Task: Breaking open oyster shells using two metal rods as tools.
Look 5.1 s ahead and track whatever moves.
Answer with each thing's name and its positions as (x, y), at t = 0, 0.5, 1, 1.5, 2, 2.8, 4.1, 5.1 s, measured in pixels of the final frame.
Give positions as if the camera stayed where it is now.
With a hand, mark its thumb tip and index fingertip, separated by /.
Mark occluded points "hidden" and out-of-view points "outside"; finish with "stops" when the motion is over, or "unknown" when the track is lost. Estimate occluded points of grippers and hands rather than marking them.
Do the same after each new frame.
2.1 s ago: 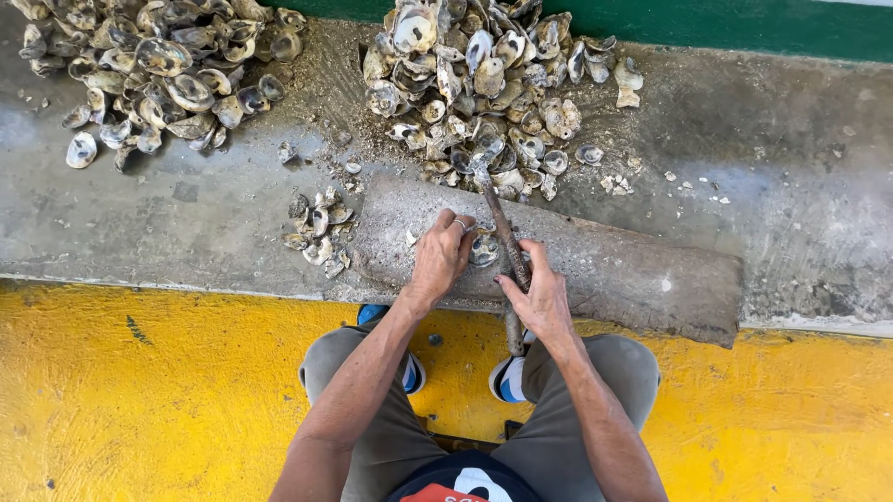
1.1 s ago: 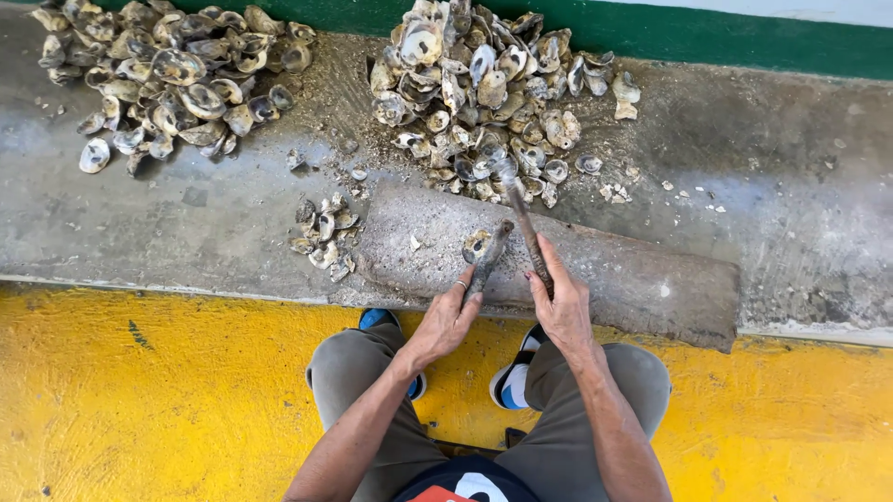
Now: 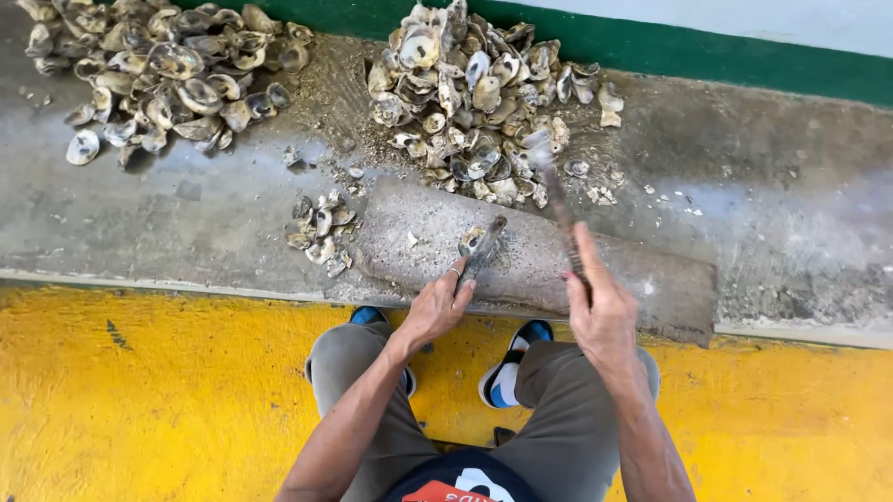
rusty brown metal rod hammer: (564, 220) (554, 222) (538, 220) (514, 223) (501, 229) (528, 222) (532, 228) (551, 218)
grey metal rod punch: (480, 254) (478, 253) (481, 255) (487, 259) (496, 286) (511, 276) (513, 278) (524, 273)
round cream oyster shell: (473, 241) (473, 241) (473, 241) (473, 241) (473, 241) (482, 246) (145, 101) (145, 101)
blue-grey oyster shell: hidden hidden hidden hidden hidden hidden (447, 176) (488, 239)
left hand: (470, 282)/(462, 256) (470, 283)/(459, 253) (473, 284)/(459, 256) (489, 287)/(471, 260) (463, 243)/(446, 211) (466, 246)/(459, 250) (452, 181)/(452, 176) (453, 252)/(472, 236)
right hand: (567, 274)/(586, 232) (559, 271)/(572, 227) (543, 272)/(557, 238) (502, 264)/(517, 243) (494, 273)/(506, 250) (514, 266)/(527, 243) (515, 264)/(526, 246) (529, 258)/(541, 243)

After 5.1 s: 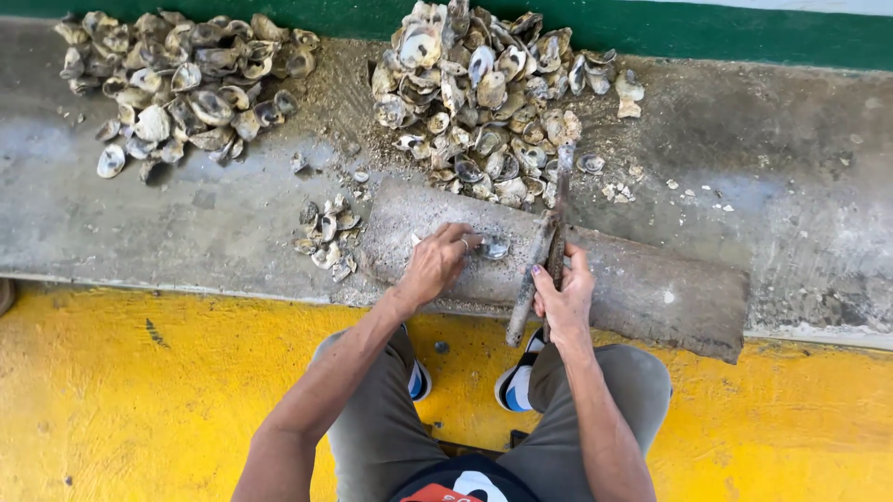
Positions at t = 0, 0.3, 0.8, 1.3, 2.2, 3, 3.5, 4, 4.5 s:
rusty brown metal rod hammer: (560, 223) (537, 234) (534, 238) (538, 240) (529, 237) (499, 250) (505, 263) (517, 270) (532, 271)
grey metal rod punch: (530, 282) (516, 283) (484, 262) (457, 255) (460, 258) stops
left hand: (458, 258)/(477, 242) (502, 308)/(508, 279) (465, 291)/(472, 270) (445, 278)/(443, 251) (441, 285)/(443, 255) stops
right hand: (536, 267)/(549, 249) (519, 275)/(534, 251) (518, 274)/(531, 252) (520, 273)/(531, 256) (515, 278)/(527, 256) (507, 290)/(516, 248) (515, 300)/(517, 259) (527, 314)/(531, 271) (544, 315)/(547, 274)

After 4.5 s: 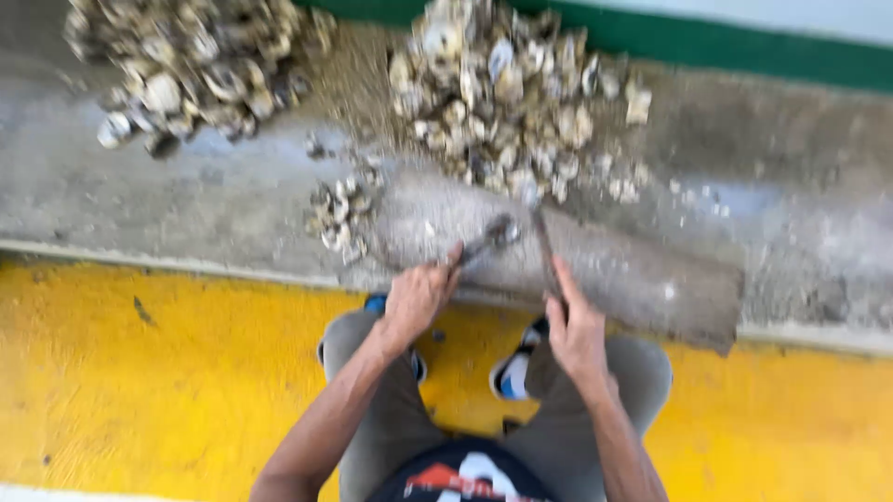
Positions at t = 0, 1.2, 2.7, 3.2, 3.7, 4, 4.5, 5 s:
rusty brown metal rod hammer: (546, 255) (527, 244) (516, 242) (537, 233) (532, 248) stops
grey metal rod punch: (477, 247) (479, 245) (508, 296) (518, 292) (516, 305) stops
blue-grey oyster shell: (504, 231) (504, 231) (486, 240) (469, 237) (442, 238) (264, 99) (172, 95) (172, 95)
left hand: (456, 269)/(455, 237) (459, 271)/(458, 238) (494, 226)/(497, 226) (470, 215)/(478, 222) (467, 240)/(448, 219) (299, 92)/(213, 25) (442, 160)/(439, 148) (479, 169)/(484, 146)
right hand: (555, 298)/(561, 258) (539, 286)/(541, 247) (506, 287)/(518, 261) (519, 280)/(530, 256) (516, 284)/(527, 267) stops

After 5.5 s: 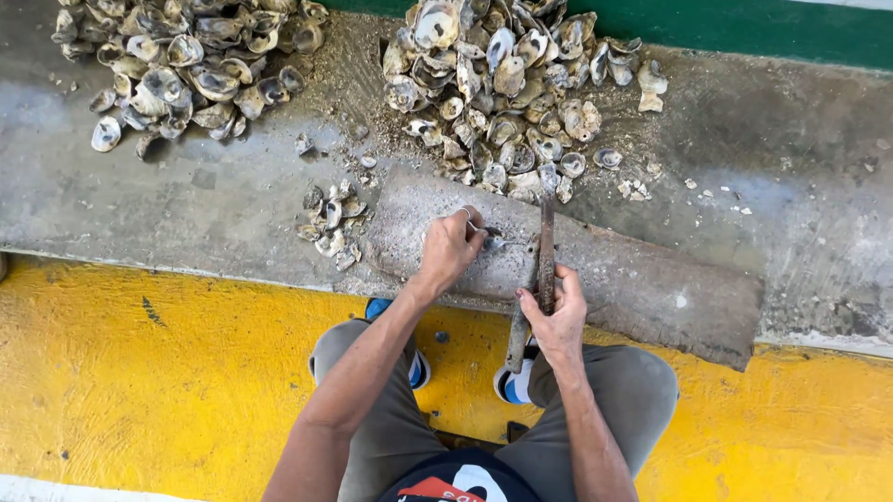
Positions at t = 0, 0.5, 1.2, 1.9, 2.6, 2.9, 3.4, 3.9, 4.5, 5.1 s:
rusty brown metal rod hammer: (547, 251) (540, 254) (517, 251) (528, 273) (542, 272) (561, 265) (526, 271) (522, 260) (514, 259) (545, 251)
grey metal rod punch: (523, 310) (520, 308) (510, 308) (490, 276) (487, 279) (488, 278) (489, 277) (510, 296) (510, 315) (526, 313)
left hand: (480, 232)/(478, 225) (485, 241)/(483, 234) (492, 284)/(484, 264) (488, 309)/(480, 286) (484, 308)/(481, 286) (484, 308)/(480, 286) (485, 309)/(482, 288) (511, 316)/(494, 285) (494, 250)/(485, 238) (472, 233)/(472, 223)
right hand: (522, 292)/(543, 268) (520, 291)/(543, 267) (505, 291)/(529, 264) (531, 317)/(545, 271) (542, 318)/(550, 275) (559, 318)/(575, 277) (536, 315)/(541, 272) (508, 300)/(530, 270) (508, 297)/(529, 268) (530, 286)/(547, 264)

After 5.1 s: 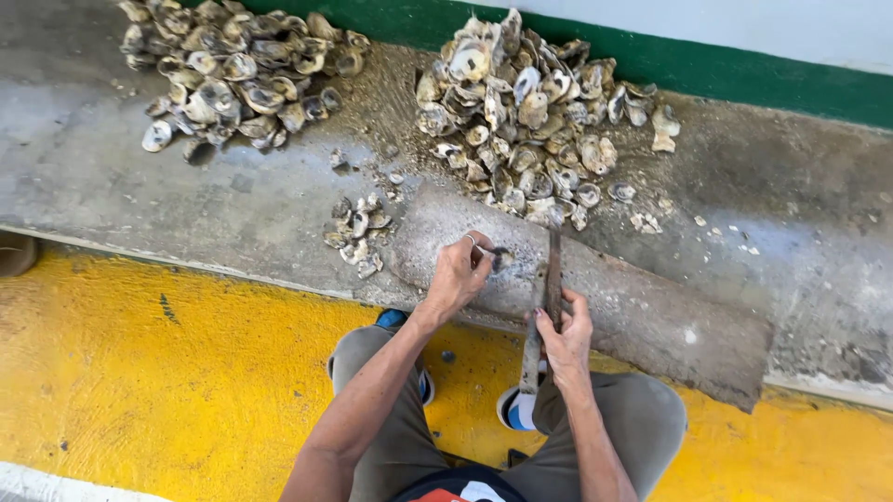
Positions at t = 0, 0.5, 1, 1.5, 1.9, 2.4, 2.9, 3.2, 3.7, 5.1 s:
rusty brown metal rod hammer: (554, 279) (553, 272) (546, 274) (557, 276) (554, 270) (540, 259) (550, 240) (546, 231) (550, 238) (547, 229)
grey metal rod punch: (533, 337) (531, 334) (527, 328) (528, 336) (525, 329) (515, 315) (516, 293) (520, 285) (529, 282) (526, 265)
long grey-brown slab: (579, 296) (579, 296) (579, 296) (579, 296) (571, 289) (561, 274) (562, 258) (572, 251) stops
small dark oyster shell: (498, 259) (378, 137) hidden hidden hidden hidden hidden hidden hidden hidden
left hand: (486, 256)/(487, 247) (375, 129)/(381, 129) (466, 163)/(471, 165) (482, 192)/(487, 175) (464, 191)/(468, 185) (445, 189)/(445, 184) (448, 171)/(449, 165) (464, 188)/(460, 177) (487, 193)/(490, 183) (509, 192)/(504, 196)
right hand: (538, 311)/(555, 292) (532, 306)/(553, 286) (525, 309)/(548, 287) (530, 309)/(560, 285) (527, 302)/(554, 280) (517, 292)/(542, 270) (520, 274)/(545, 256) (520, 263)/(541, 249) (528, 264)/(539, 257) (529, 248)/(536, 237)

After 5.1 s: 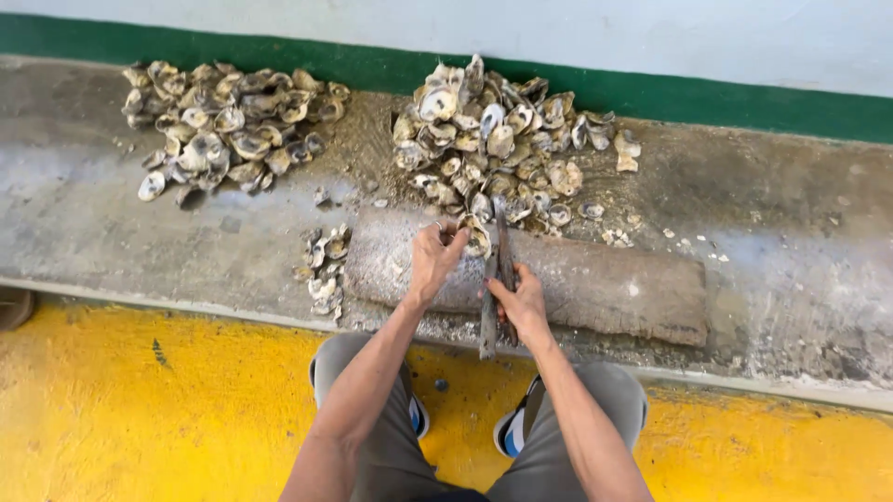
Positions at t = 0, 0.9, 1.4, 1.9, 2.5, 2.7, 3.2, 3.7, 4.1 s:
rusty brown metal rod hammer: (505, 262) (508, 264) (508, 262) (519, 266) (527, 289) (510, 294) (503, 311) (487, 321) (486, 316)
grey metal rod punch: (490, 298) (490, 300) (494, 304) (499, 306) (496, 308) (471, 306) (425, 274) (432, 279) (437, 279)
yellowish white oyster shell: (476, 240) (465, 292) (471, 301) (461, 270) (445, 267) stops
left hand: (463, 229)/(461, 234) (463, 276)/(457, 288) (465, 289)/(457, 288) (460, 256)/(454, 256) (495, 350)/(481, 317) (453, 335)/(455, 313) (409, 303)/(413, 296) (410, 297)/(416, 295) (415, 302)/(415, 293)
right hand: (489, 281)/(497, 271) (488, 277)/(503, 267) (492, 280)/(505, 265) (500, 282)/(507, 274) (498, 305)/(512, 298) (495, 312)/(502, 300) (499, 331)/(500, 313) (489, 342)/(489, 327) (489, 345)/(492, 325)

